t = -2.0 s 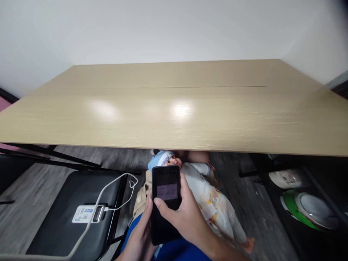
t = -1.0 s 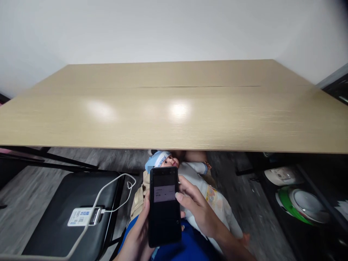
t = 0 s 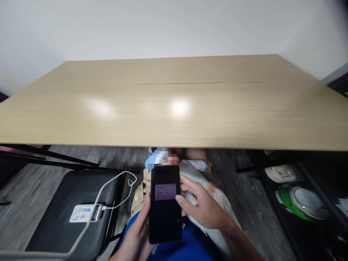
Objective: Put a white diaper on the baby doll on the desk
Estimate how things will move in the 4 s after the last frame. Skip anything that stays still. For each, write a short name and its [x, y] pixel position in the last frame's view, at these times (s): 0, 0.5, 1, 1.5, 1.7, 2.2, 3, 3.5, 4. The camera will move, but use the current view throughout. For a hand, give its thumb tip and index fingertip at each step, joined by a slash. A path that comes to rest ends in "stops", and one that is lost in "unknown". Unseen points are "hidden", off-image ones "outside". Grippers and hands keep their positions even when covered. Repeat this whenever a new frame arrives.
right hand: [175, 197]/[164, 182] [176, 202]/[164, 181] [176, 204]/[165, 179] [175, 204]/[165, 178] [175, 200]/[166, 177] [174, 195]/[166, 181] [174, 195]/[165, 182] [180, 188]/[170, 187] [178, 184]/[167, 178]

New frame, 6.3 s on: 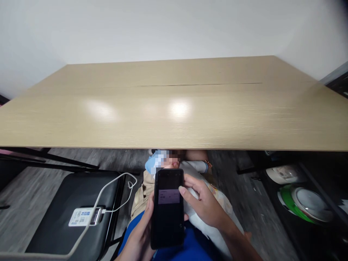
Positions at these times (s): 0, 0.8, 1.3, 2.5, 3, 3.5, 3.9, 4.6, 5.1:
right hand: [177, 186]/[168, 185] [178, 187]/[170, 189] [182, 201]/[174, 176] [180, 194]/[172, 177] [178, 201]/[173, 175] [175, 202]/[171, 176] stops

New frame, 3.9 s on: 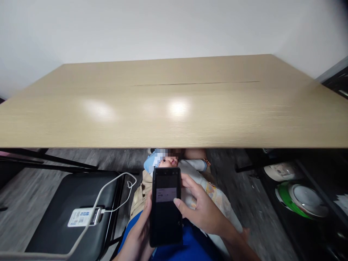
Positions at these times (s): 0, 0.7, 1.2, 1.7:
left hand: [148, 200]/[161, 185] [148, 202]/[161, 188] [165, 155]/[173, 151] [150, 200]/[161, 186]

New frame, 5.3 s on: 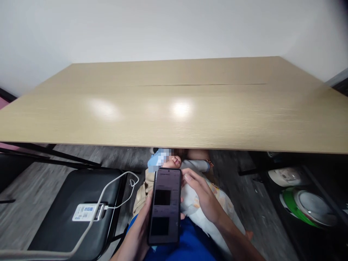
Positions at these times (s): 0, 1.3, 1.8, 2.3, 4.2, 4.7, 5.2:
black smartphone: [165, 206] [153, 204] [119, 210] [103, 206] hidden [102, 186] [103, 187]
left hand: [152, 194]/[165, 185] [134, 193]/[150, 179] [114, 212]/[116, 192] [108, 199]/[108, 192] unknown
right hand: [184, 174]/[173, 180] [175, 187]/[170, 178] [208, 173]/[201, 175] [206, 174]/[200, 175] [209, 187]/[213, 194] [208, 188]/[211, 196] [209, 201]/[217, 207]

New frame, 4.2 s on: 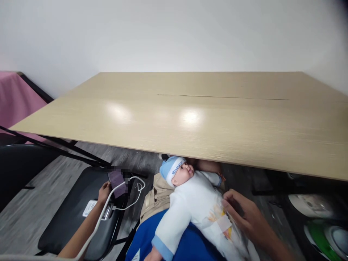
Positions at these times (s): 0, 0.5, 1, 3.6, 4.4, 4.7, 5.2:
baby doll in white outfit: [204, 207] [204, 207] [204, 207] [191, 206] [194, 217] [219, 192] [208, 147]
right hand: [223, 201]/[226, 209] [221, 202]/[225, 211] [223, 217]/[230, 225] [234, 185]/[248, 173] [214, 194]/[201, 177] [248, 165]/[243, 153] [244, 144]/[245, 139]

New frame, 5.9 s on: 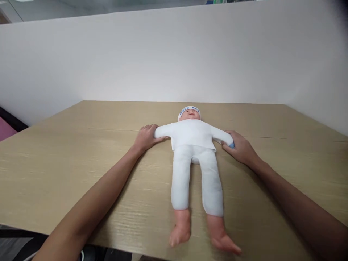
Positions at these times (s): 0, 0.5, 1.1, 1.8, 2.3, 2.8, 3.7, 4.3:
baby doll in white outfit: [194, 141] [189, 125] [191, 127] stops
left hand: [168, 139]/[159, 130] [165, 128]/[157, 120] [189, 254]/[198, 232] unknown
right hand: [223, 143]/[223, 135] [214, 131]/[217, 121] [252, 204]/[252, 185] outside outside outside outside outside

